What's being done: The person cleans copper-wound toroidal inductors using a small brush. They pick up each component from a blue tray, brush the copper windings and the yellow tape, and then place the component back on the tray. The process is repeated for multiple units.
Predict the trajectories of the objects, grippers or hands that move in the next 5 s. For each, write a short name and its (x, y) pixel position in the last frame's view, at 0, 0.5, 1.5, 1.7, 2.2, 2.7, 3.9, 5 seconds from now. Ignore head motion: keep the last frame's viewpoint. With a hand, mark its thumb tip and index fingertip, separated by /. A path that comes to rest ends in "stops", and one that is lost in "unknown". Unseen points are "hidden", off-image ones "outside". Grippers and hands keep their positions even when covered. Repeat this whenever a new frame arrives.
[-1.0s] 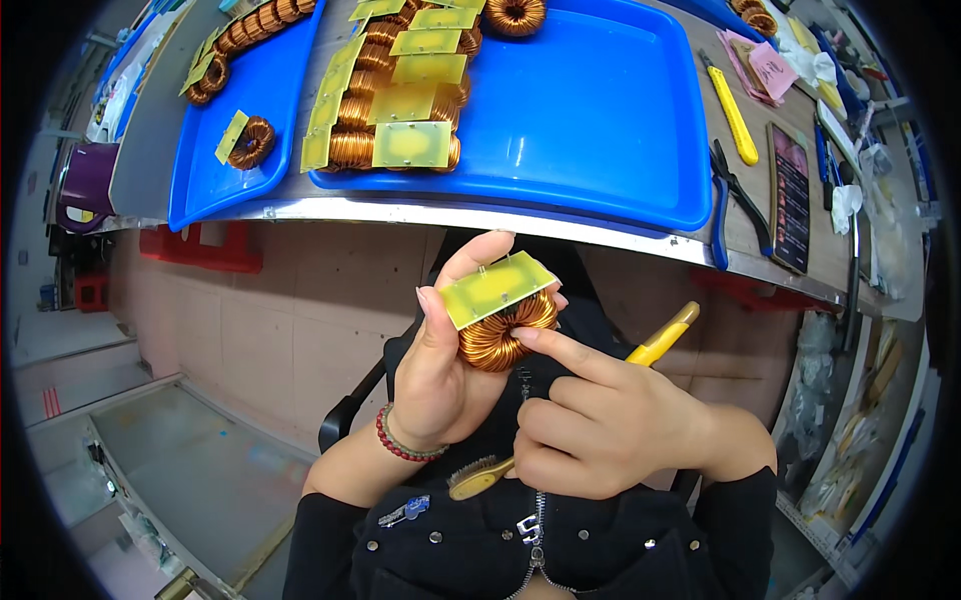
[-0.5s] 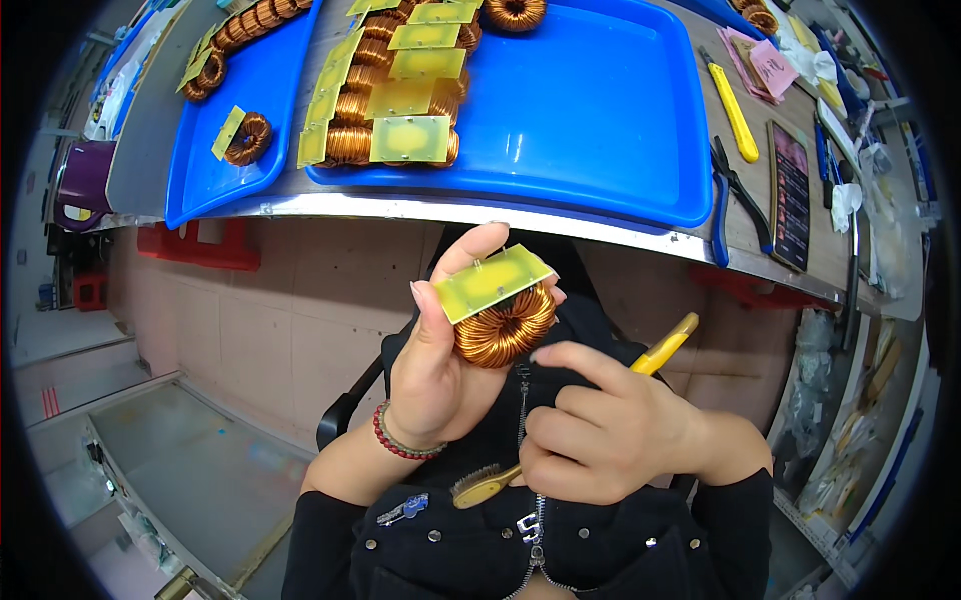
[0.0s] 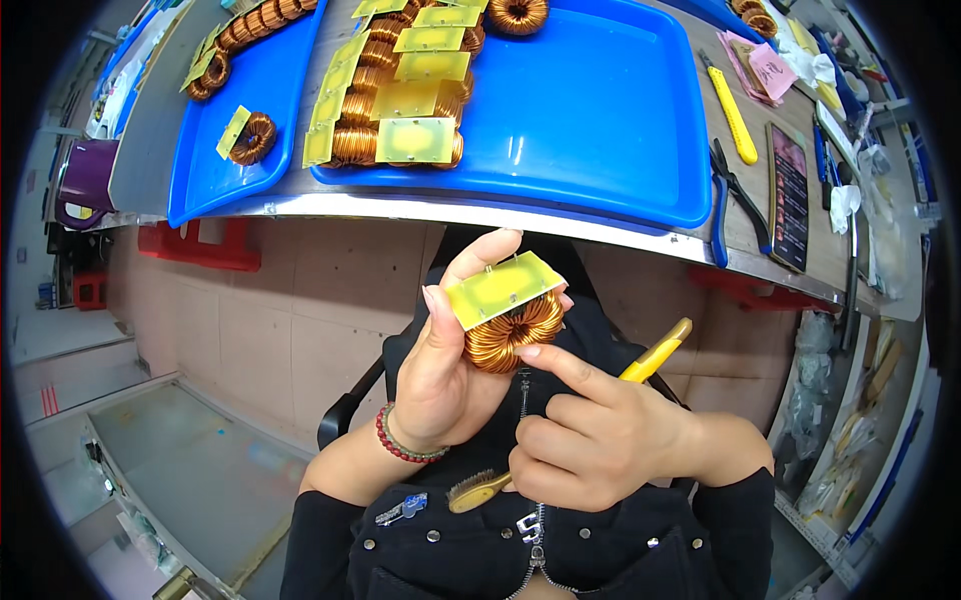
copper toroidal inductor with yellow board: (509, 316) (506, 314) (506, 312) (505, 312) (481, 295) (492, 297) (461, 281) (452, 257)
small yellow-handled brush: (578, 415) (577, 410) (579, 410) (581, 424) (602, 355) (625, 334) (590, 349) (531, 456)
right hand: (520, 470)/(547, 454) (523, 457)/(551, 447) (526, 451)/(544, 444) (532, 469)/(546, 462) (567, 360)/(569, 348) (588, 330)/(595, 319) (567, 347)/(578, 327) (496, 497)/(505, 478)

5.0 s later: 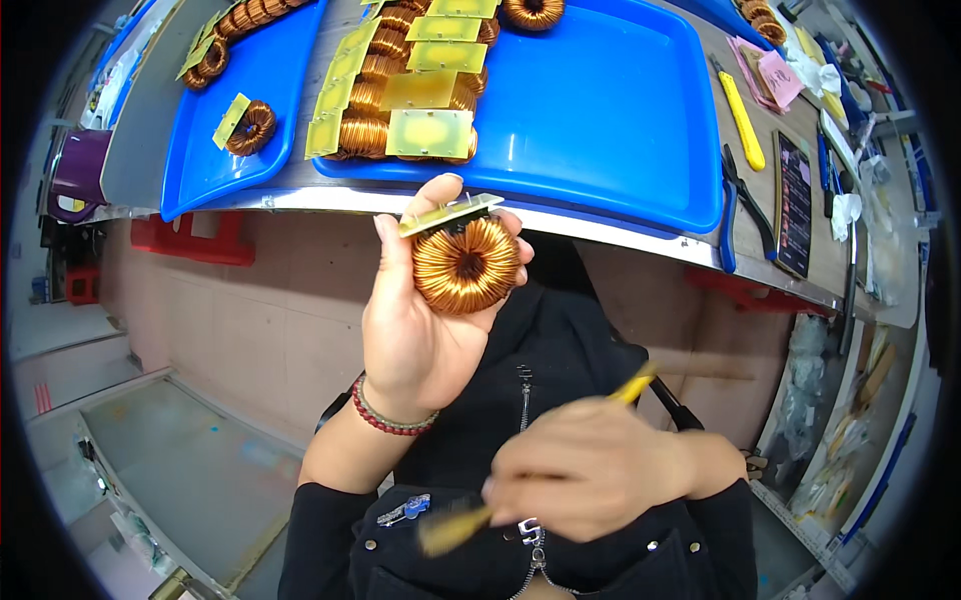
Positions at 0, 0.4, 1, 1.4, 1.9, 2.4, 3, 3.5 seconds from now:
copper toroidal inductor with yellow board: (464, 256) (498, 299) (530, 283) (530, 287) (524, 278) (540, 149) (526, 20) outside
small yellow-handled brush: (544, 462) (675, 250) (611, 371) (649, 301) (705, 271) (653, 172) (558, 16) (488, 238)
copper toroidal inductor with yellow board: (246, 126) (246, 126) (246, 126) (246, 126) (246, 126) (246, 126) (252, 131) (363, 205)
left hand: (374, 218)/(455, 177) (427, 252)/(500, 194) (560, 324)/(449, 199) (554, 315)/(409, 170) (570, 328)/(382, 167) (521, 227)/(447, 126) (265, 135)/(239, 106) (380, 225)/(215, 163)
right hand: (508, 505)/(518, 485) (650, 232)/(667, 231) (602, 369)/(631, 383) (622, 291)/(636, 290) (676, 293)/(691, 260) (561, 202)/(561, 130) (524, 30)/outside (495, 193)/(538, 183)

